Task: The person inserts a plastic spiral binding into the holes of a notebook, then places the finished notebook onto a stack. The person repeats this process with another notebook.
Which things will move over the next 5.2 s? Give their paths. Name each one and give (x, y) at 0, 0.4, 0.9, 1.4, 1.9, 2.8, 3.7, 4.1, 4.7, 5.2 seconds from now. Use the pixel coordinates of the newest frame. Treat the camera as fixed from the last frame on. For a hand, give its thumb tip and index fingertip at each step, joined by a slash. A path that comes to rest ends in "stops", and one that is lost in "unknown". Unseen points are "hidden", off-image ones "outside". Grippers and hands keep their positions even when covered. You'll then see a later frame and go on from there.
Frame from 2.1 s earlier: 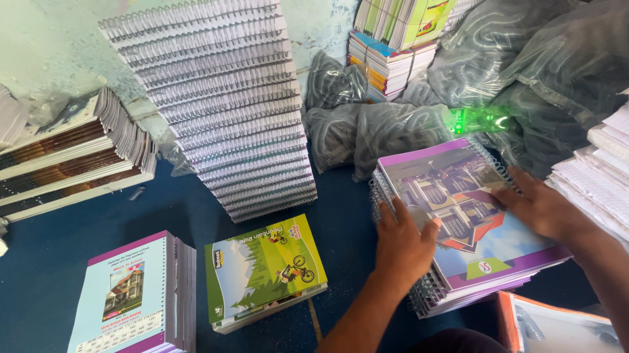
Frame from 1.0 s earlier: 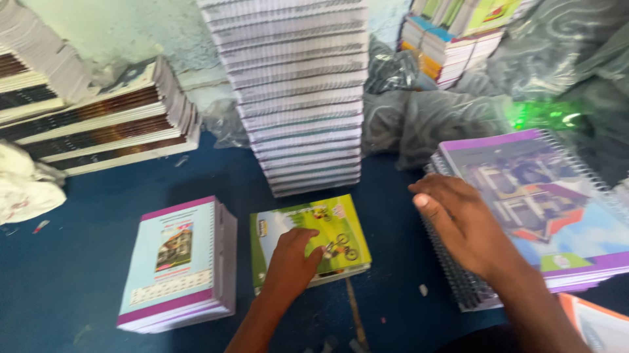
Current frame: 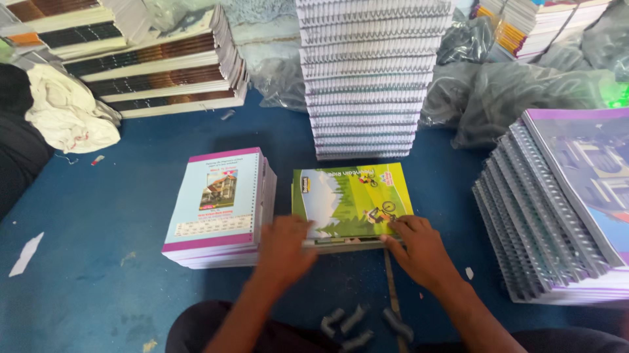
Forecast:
unbound punched notebook with purple-edged house cover: (216, 198) (216, 198) (216, 198) (216, 198) (215, 198) (215, 197) (234, 179) (267, 182) (286, 231) (340, 239)
left hand: (312, 250)/(309, 223) (253, 248)/(246, 209) (245, 249)/(248, 208) (244, 247)/(257, 213) (241, 244)/(249, 205) (241, 233)/(223, 204) (238, 216)/(240, 216) (224, 204)/(249, 208) (219, 202)/(281, 204) (305, 243)/(318, 228)
right hand: (385, 239)/(390, 225) (382, 239)/(389, 224) (383, 239)/(390, 224) (383, 240)/(390, 225) (383, 240)/(390, 225) (276, 202)/(271, 217) (259, 185)/(258, 181) (285, 170)/(279, 163) (378, 237)/(344, 222) (407, 262)/(381, 244)

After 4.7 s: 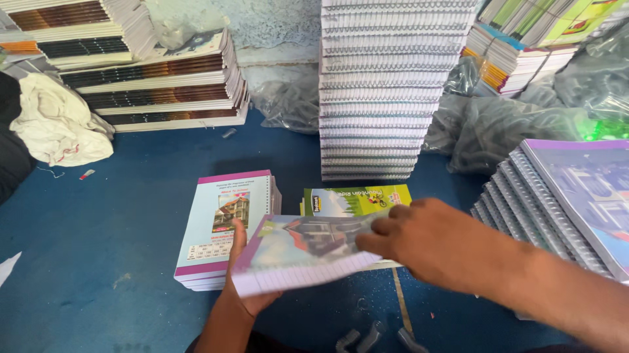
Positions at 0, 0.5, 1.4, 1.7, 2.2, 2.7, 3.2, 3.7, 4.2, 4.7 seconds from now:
unbound punched notebook with purple-edged house cover: (310, 250) (355, 258) (363, 272) (375, 279) (371, 213) (383, 212) (378, 208) (377, 202) (375, 206) (368, 208)
left hand: (233, 220)/(295, 223) (315, 263)/(325, 248) (321, 277)/(327, 266) (325, 280)/(331, 268) (325, 231)/(326, 219) (329, 226)/(316, 201) (313, 214)/(307, 196) (316, 217)/(310, 204) (319, 218)/(310, 206) (321, 220)/(317, 211)
right hand: (402, 256)/(367, 241) (418, 282)/(393, 264) (429, 258)/(444, 249) (438, 263)/(437, 271) (432, 220)/(424, 209) (432, 223)/(433, 207) (429, 217)/(429, 204) (424, 213)/(431, 194) (421, 223)/(423, 205) (402, 188)/(409, 136)

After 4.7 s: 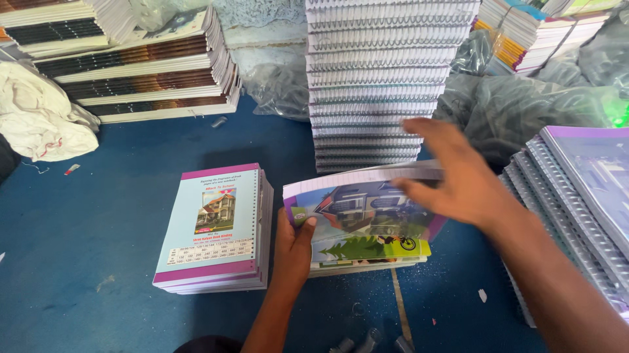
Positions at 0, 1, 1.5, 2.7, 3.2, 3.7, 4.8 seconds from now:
unbound punched notebook with purple-edged house cover: (366, 204) (382, 177) (395, 192) (376, 224) (372, 234) stops
left hand: (314, 218)/(310, 207) (338, 203)/(335, 186) (341, 212)/(332, 196) (372, 257)/(358, 249) (379, 269)/(371, 269) (382, 270)/(381, 269) (365, 325)/(356, 312)
right hand: (402, 184)/(410, 125) (422, 174)/(411, 159) (421, 204)/(419, 186) (378, 192)/(371, 167) (368, 208)/(351, 181) (368, 212)/(349, 181) (402, 349)/(390, 332)

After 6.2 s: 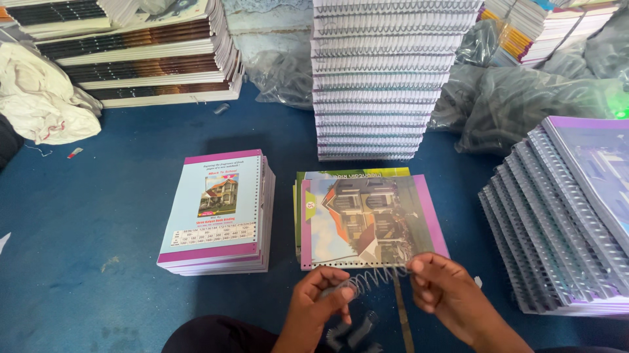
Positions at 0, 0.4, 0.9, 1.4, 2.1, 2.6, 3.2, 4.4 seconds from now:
clear plastic spiral coil: (371, 277) (373, 275) (370, 251) (368, 263) (356, 279) (359, 278) (365, 275) (380, 256)
left hand: (347, 292)/(346, 281) (329, 289)/(333, 279) (251, 264)/(255, 254) (304, 270)/(309, 265) (349, 278)/(351, 280) (355, 280)/(357, 279) (356, 282)/(350, 268) (313, 268)/(316, 269)
right hand: (420, 262)/(412, 269) (445, 242)/(452, 263) (504, 232)/(503, 235) (446, 233)/(447, 241) (363, 299)/(362, 278) (368, 297)/(362, 276) (402, 260)/(396, 259) (446, 232)/(443, 235)

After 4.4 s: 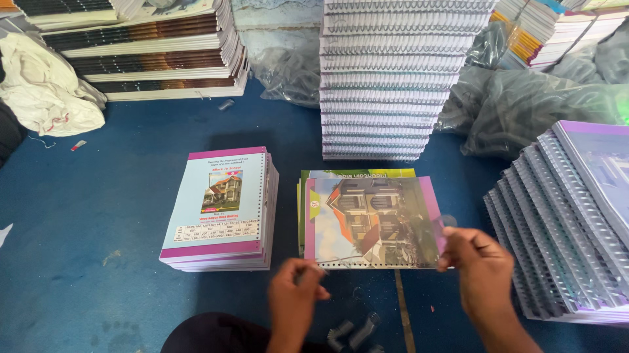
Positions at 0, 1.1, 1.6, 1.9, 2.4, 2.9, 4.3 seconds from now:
clear plastic spiral coil: (383, 257) (366, 275) (394, 255) (407, 245) (403, 240) (379, 270) (382, 259)
left hand: (315, 267)/(318, 268) (356, 277)/(357, 283) (349, 281)/(359, 269) (309, 269)/(318, 254) (262, 259)/(264, 247) (355, 281)/(363, 288) (360, 288)/(364, 294)
right hand: (450, 235)/(447, 238) (367, 292)/(366, 285) (441, 243)/(433, 244) (494, 222)/(486, 222) (503, 219)/(496, 220) (402, 253)/(395, 245) (376, 283)/(379, 279)

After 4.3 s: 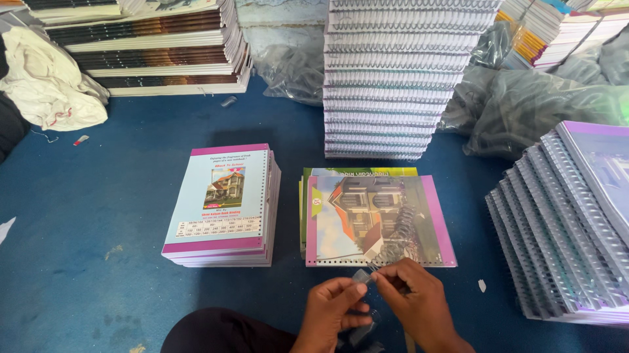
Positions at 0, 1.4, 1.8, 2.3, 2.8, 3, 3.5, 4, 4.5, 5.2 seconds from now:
clear plastic spiral coil: (383, 257) (391, 224) (367, 241) (376, 254) (379, 258) (376, 258) (361, 283) (312, 267) (284, 259) (289, 263)
left hand: (361, 285)/(364, 291) (163, 270)/(172, 266) (269, 252)/(278, 253) (339, 263)/(337, 280) (350, 266)/(354, 261) (334, 270)/(346, 263) (324, 286)/(343, 288) (321, 268)/(325, 254) (284, 242)/(296, 243) (292, 246)/(304, 249)
right hand: (377, 280)/(380, 277) (508, 228)/(502, 226) (429, 232)/(425, 238) (379, 271)/(376, 275) (374, 276)/(375, 281) (398, 253)/(412, 255) (389, 267)/(384, 272) (378, 254)/(384, 248) (407, 245)/(420, 215) (413, 239)/(423, 211)

